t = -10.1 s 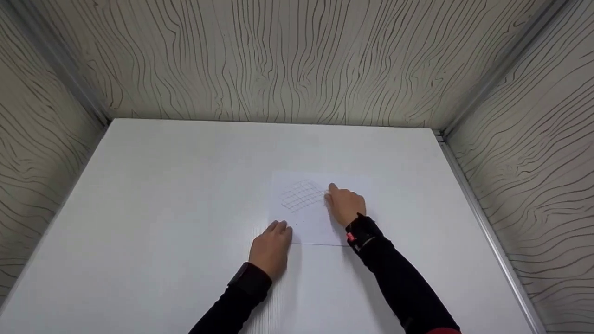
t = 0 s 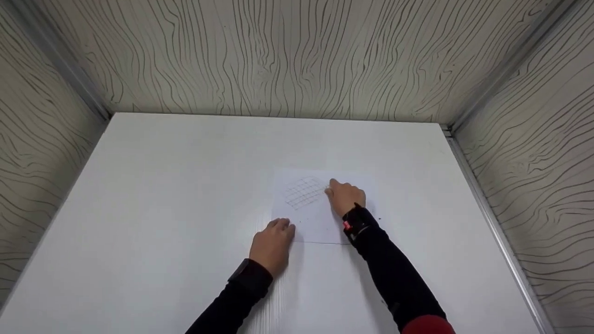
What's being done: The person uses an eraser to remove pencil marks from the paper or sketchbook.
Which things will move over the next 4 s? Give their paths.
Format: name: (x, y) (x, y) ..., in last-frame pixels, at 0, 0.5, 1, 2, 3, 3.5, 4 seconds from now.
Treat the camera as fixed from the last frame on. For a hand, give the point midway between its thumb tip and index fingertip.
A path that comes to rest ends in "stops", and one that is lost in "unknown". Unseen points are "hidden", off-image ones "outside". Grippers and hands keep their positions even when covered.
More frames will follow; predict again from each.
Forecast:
small white eraser: (329, 186) (320, 190) (311, 197) (304, 204) (323, 198) (321, 200) (309, 204)
right hand: (338, 201) (329, 204) (322, 207) (315, 215) (330, 210) (328, 214) (317, 218)

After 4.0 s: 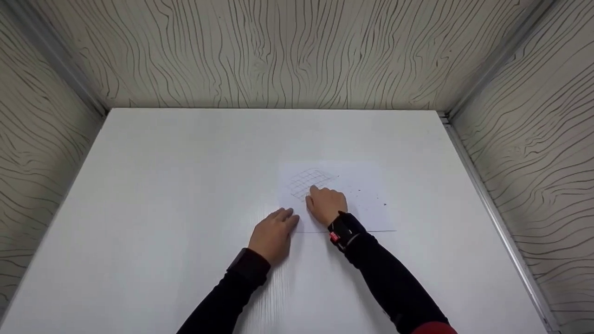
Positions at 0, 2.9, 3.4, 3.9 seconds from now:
small white eraser: (310, 193) (317, 181) (306, 191) (307, 189)
right hand: (318, 207) (325, 194) (317, 202) (316, 201)

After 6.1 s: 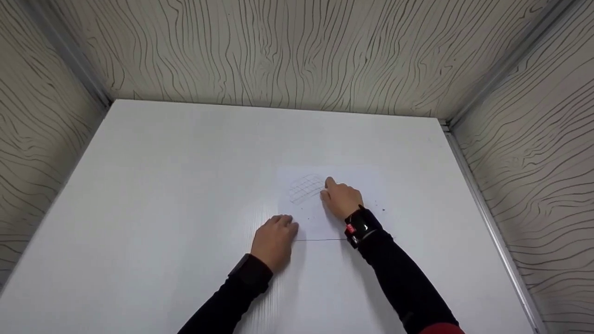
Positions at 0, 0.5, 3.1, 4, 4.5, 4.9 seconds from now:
small white eraser: (326, 188) (322, 192) (321, 189) (320, 190) (318, 189) (311, 192)
left hand: (297, 238) (296, 226) (298, 231) stops

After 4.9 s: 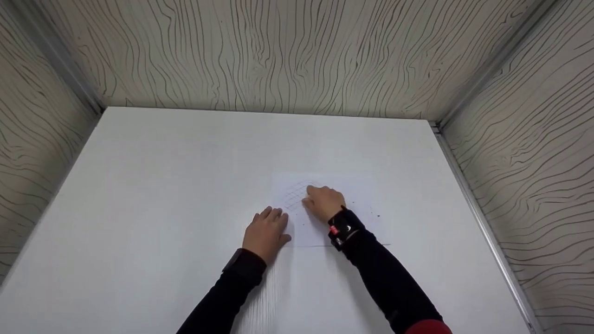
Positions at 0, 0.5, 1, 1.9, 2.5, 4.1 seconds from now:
small white eraser: (306, 195) (339, 185) (305, 198) (304, 197) (311, 194) (293, 202)
right hand: (322, 206) (343, 198) (314, 210) (311, 210) (315, 206) (304, 212)

